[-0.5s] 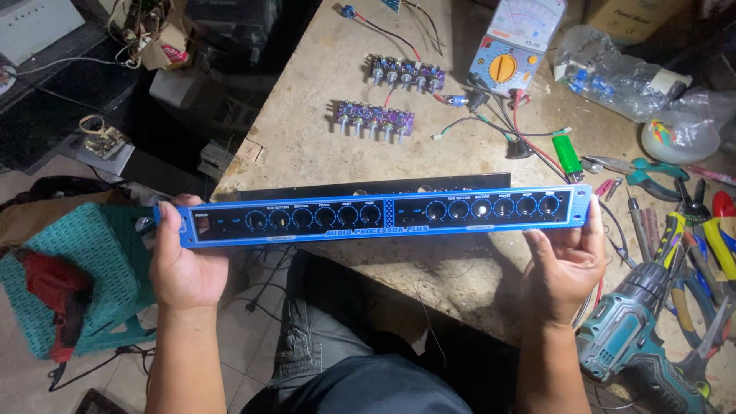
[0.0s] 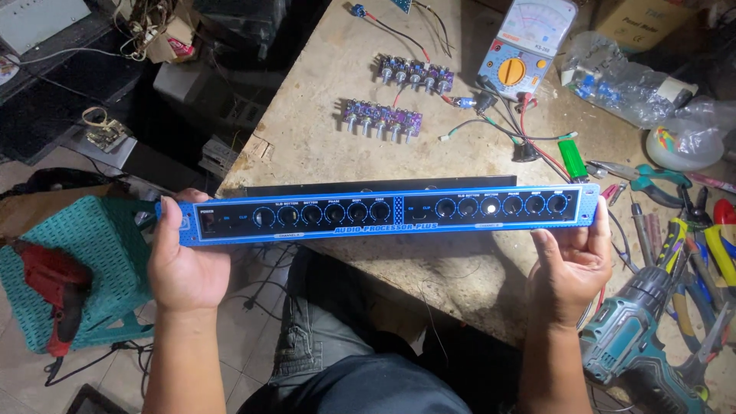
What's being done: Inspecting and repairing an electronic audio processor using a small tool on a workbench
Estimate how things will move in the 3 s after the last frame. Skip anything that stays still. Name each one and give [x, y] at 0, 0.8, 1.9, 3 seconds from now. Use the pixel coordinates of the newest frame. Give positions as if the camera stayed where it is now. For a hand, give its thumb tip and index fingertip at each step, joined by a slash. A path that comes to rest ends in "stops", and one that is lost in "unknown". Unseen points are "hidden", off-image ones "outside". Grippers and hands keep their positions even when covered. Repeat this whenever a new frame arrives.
right hand: [538, 230]/[601, 198] [589, 217]/[595, 202] [600, 217]/[592, 209] [596, 208]/[592, 207]

